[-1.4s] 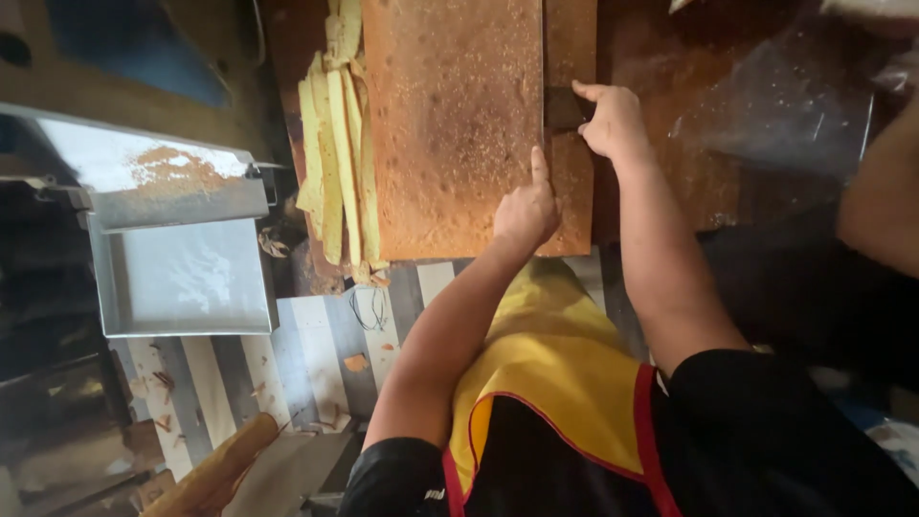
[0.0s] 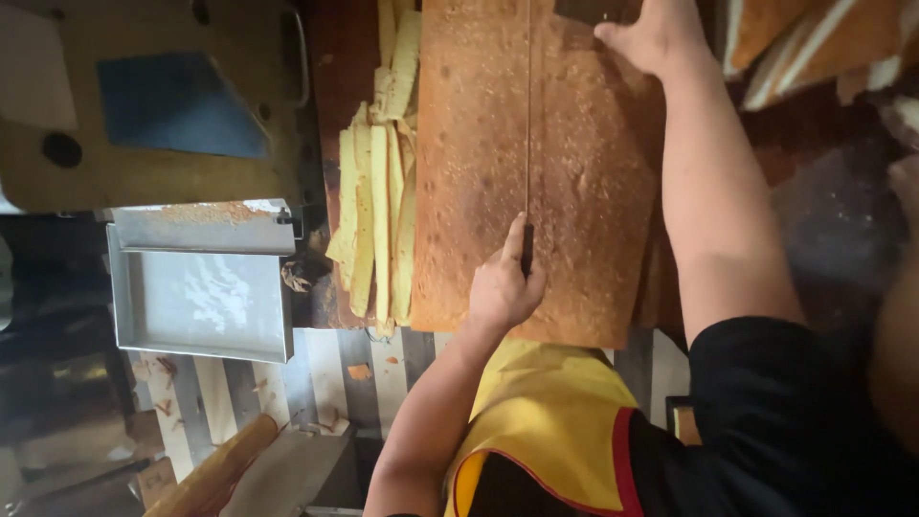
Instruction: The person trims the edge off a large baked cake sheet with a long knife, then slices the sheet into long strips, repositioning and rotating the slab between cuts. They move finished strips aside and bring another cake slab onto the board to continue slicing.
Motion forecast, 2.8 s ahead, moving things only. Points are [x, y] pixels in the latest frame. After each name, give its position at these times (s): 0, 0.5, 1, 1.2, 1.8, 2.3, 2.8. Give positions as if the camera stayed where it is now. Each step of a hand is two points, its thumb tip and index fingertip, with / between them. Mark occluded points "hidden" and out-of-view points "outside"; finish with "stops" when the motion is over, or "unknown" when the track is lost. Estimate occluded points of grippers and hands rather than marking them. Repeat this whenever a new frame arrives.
long knife: [528, 129] [540, 113] [546, 114] [543, 128] [547, 153] [535, 192] [535, 196]
dark rectangular measuring block: hidden hidden hidden [581, 96] [581, 135] [565, 225] [564, 243]
left hand: [534, 261]/[517, 211] [536, 238]/[521, 187] [543, 242]/[523, 192] [542, 253]/[520, 202] [541, 271]/[525, 217] [525, 317]/[514, 263] [529, 305]/[518, 255]

